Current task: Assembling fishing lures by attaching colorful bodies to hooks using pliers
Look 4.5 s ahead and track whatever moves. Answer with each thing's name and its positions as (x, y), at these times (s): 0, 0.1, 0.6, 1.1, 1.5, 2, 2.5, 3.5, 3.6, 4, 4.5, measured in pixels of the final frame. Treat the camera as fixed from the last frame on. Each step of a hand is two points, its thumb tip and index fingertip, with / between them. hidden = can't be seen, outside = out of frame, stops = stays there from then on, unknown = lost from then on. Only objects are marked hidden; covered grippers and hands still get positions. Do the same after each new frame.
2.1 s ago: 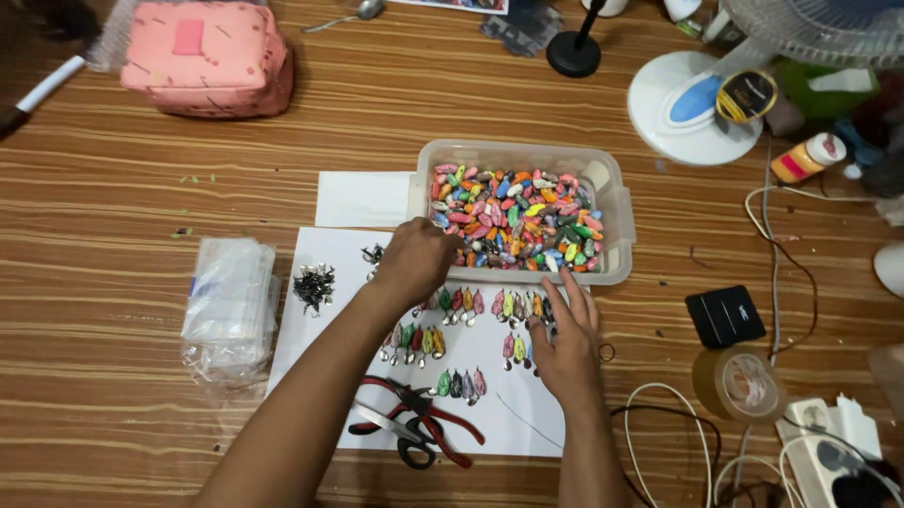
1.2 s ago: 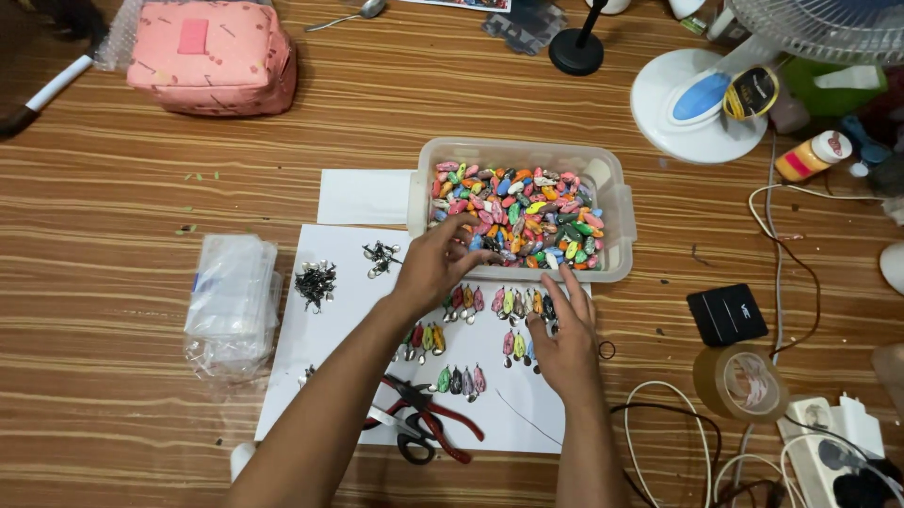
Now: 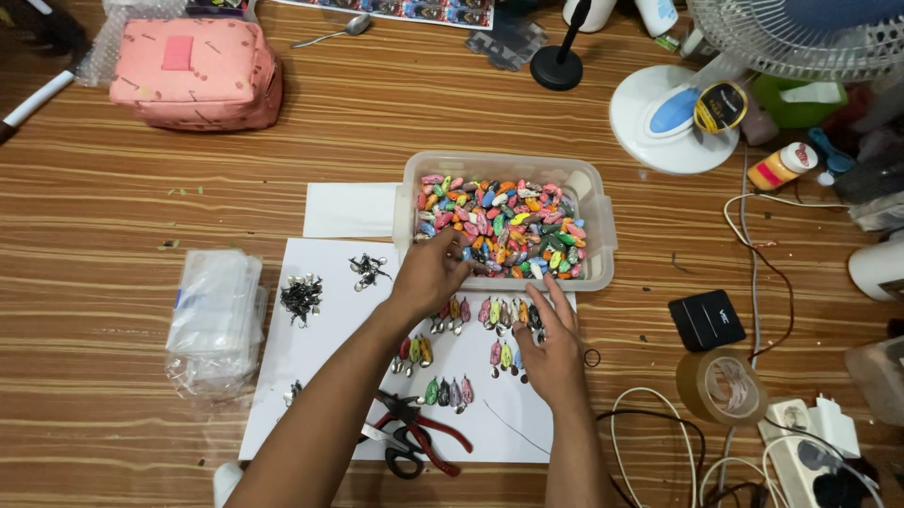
blue lure body: (466, 254) (467, 254) (481, 247) (495, 241) (506, 236) (495, 234) (497, 243) (489, 256) (488, 258) (484, 263) (455, 348)
left hand: (469, 270)/(465, 251) (470, 269)/(467, 252) (480, 266)/(480, 237) (507, 254)/(509, 247) (500, 241)/(504, 236) (494, 243)/(502, 228) (501, 258)/(510, 235) (524, 256)/(518, 264) (525, 248)/(520, 252) (475, 265)/(482, 247) (435, 352)/(450, 331)
right hand: (519, 329)/(526, 286) (518, 328)/(526, 287) (532, 323)/(544, 285) (537, 317)/(552, 284) (538, 318)/(551, 286) (537, 319)/(553, 285) (539, 318)/(552, 285) (543, 312)/(559, 282) (542, 312)/(558, 283) (537, 319)/(552, 282) (463, 370)/(464, 341)

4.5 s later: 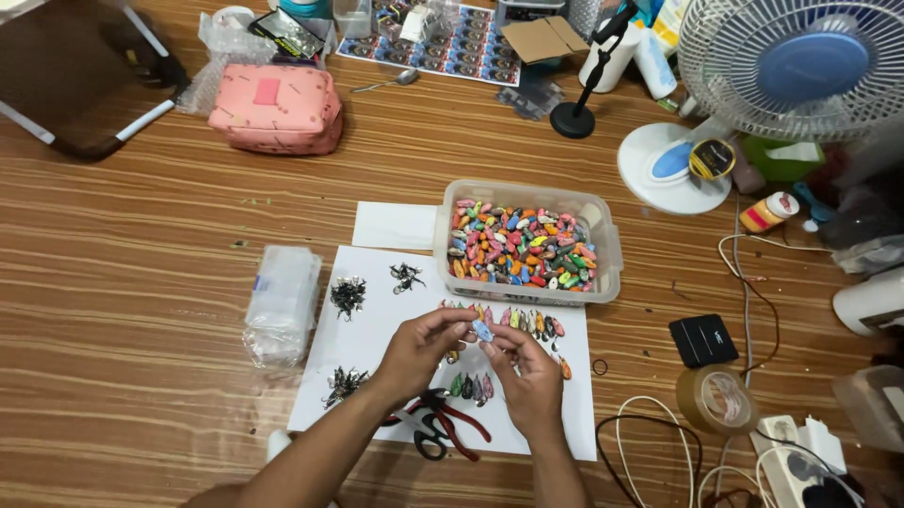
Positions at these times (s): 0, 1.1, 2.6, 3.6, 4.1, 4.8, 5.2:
blue lure body: hidden hidden hidden (462, 264) (423, 336) (404, 318) (406, 330)
black-handled scissors: (425, 433) (425, 433) (425, 433) (425, 433) (409, 421) (481, 374) (449, 412)
left hand: (466, 332)/(478, 318) (481, 344)/(488, 341) (459, 254)/(451, 252) (457, 265)/(467, 249) (414, 346)/(426, 314) (390, 324)/(410, 298) (393, 332)/(410, 308)
right hand: (488, 352)/(489, 328) (493, 351)/(487, 348) (541, 317)/(547, 295) (449, 388)/(450, 387) (430, 435)/(437, 423) (471, 392)/(463, 397) (473, 436)/(458, 450)

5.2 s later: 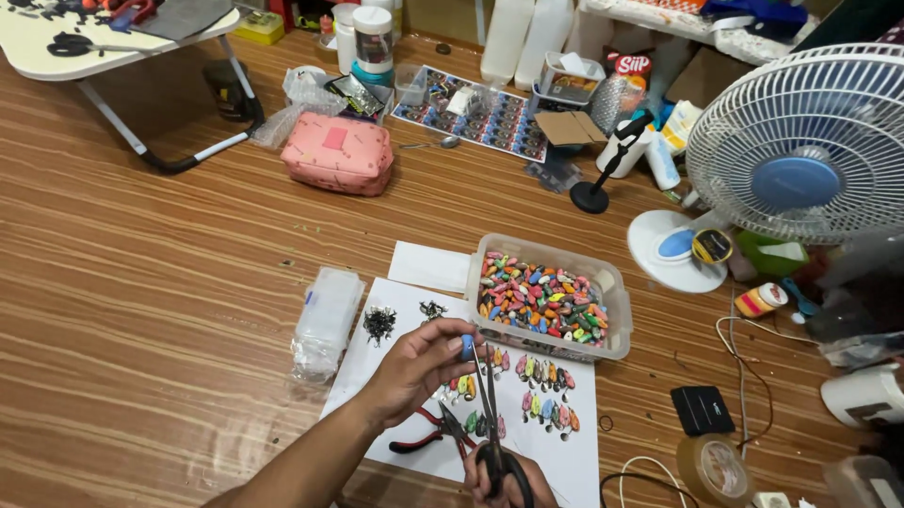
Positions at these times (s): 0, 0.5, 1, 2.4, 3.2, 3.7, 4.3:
blue lure body: (466, 347) (466, 346) (466, 354) (502, 408) (507, 410) (506, 413) (501, 421)
black-handled scissors: (493, 436) (496, 441) (498, 449) (522, 435) stops
left hand: (456, 346)/(471, 329) (458, 349)/(470, 333) (460, 356)/(473, 344) (496, 419)/(500, 396) (497, 422)/(502, 398) (500, 420)/(503, 400) (501, 413)/(503, 395)
right hand: (509, 468)/(488, 487) (512, 475)/(475, 473) (518, 487)/(498, 507) (516, 492)/(548, 470) (503, 495)/(547, 484) (503, 492)/(546, 492) (508, 486)/(546, 490)

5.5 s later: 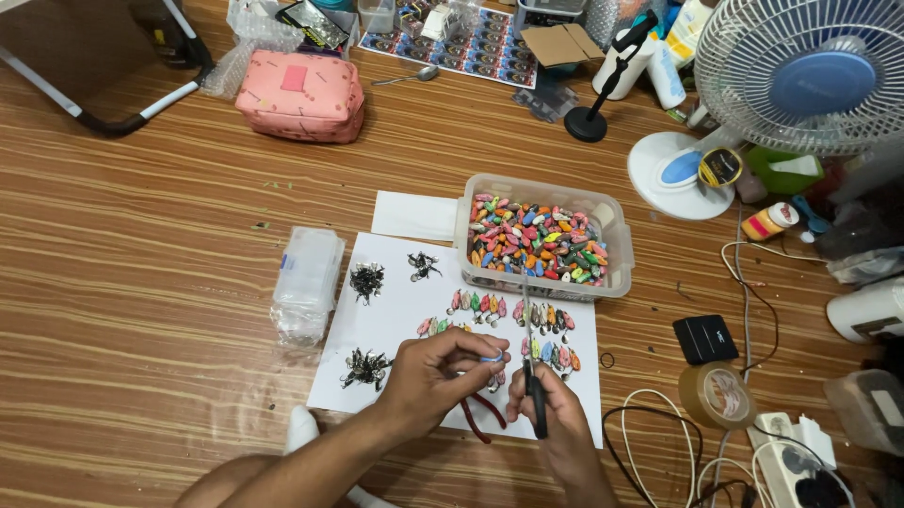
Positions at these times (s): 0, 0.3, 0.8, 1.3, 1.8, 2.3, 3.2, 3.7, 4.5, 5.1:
blue lure body: (492, 357) (490, 349) (454, 298) (457, 300) (460, 326) (481, 349) (483, 368) stops
black-handled scissors: (531, 364) (491, 387) (495, 400) (492, 397) (496, 406) (540, 391) (509, 393) stops
left hand: (491, 373)/(492, 361) (492, 372)/(496, 341) (442, 305)/(456, 285) (444, 312)/(459, 292) (455, 325)/(458, 306) (477, 350)/(488, 325) (478, 374)/(483, 349) stops
right hand: (523, 399)/(514, 391) (490, 394)/(483, 394) (507, 448)/(490, 436) (499, 441)/(488, 436) (519, 458)/(490, 449) (551, 449)/(519, 434) (496, 445)/(534, 423) (498, 439)/(537, 425) (512, 438)/(546, 411) (514, 438)/(545, 412)

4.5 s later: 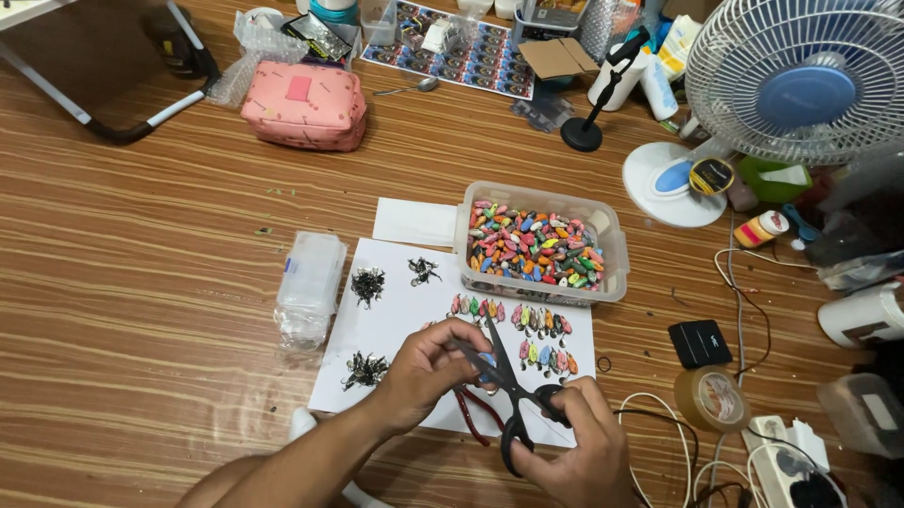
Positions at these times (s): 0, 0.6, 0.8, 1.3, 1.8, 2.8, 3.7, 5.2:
blue lure body: (486, 370) (488, 369) (489, 367) (486, 374) (485, 375) (484, 373) (490, 358) (473, 346)
black-handled scissors: (513, 389) (514, 389) (514, 388) (514, 391) (515, 395) (510, 390) (535, 370) (441, 390)
right hand: (513, 439)/(546, 412) (516, 439)/(545, 413) (515, 437)/(546, 411) (517, 441)/(545, 419) (516, 440)/(548, 425) (501, 438)/(536, 440) (523, 422)/(542, 415) (424, 398)/(448, 393)

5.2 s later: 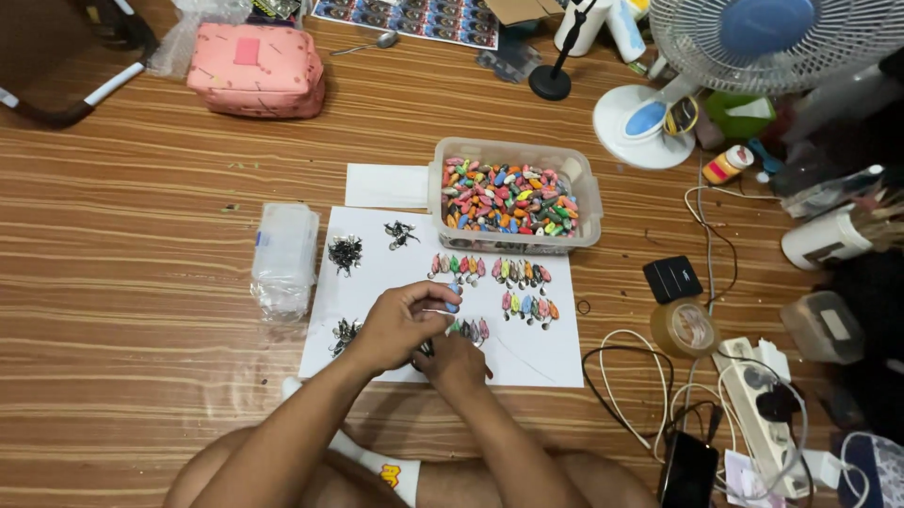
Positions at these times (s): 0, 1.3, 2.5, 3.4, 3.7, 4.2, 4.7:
blue lure body: (453, 298) (363, 309) hidden (361, 311) stops
black-handled scissors: (428, 347) (420, 344) (418, 368) stops
red-handled long-nose pliers: (448, 348) (448, 348) (482, 332) (490, 352) (489, 337) (450, 332) (451, 328)
small metal fishing hook: hidden hidden (430, 314) (446, 337) (443, 332) hidden hidden
left hand: (447, 325)/(456, 303) (349, 316)/(357, 309) (427, 320)/(431, 302) (440, 333)/(449, 320) (428, 325)/(434, 311) (321, 272)/(330, 262) (345, 328)/(350, 323)
right hand: (412, 356)/(435, 350) (441, 363)/(452, 346) (461, 339)/(464, 335) (459, 349)/(459, 344) (461, 343)/(461, 339) (452, 346)/(459, 357) (453, 339)/(453, 352)

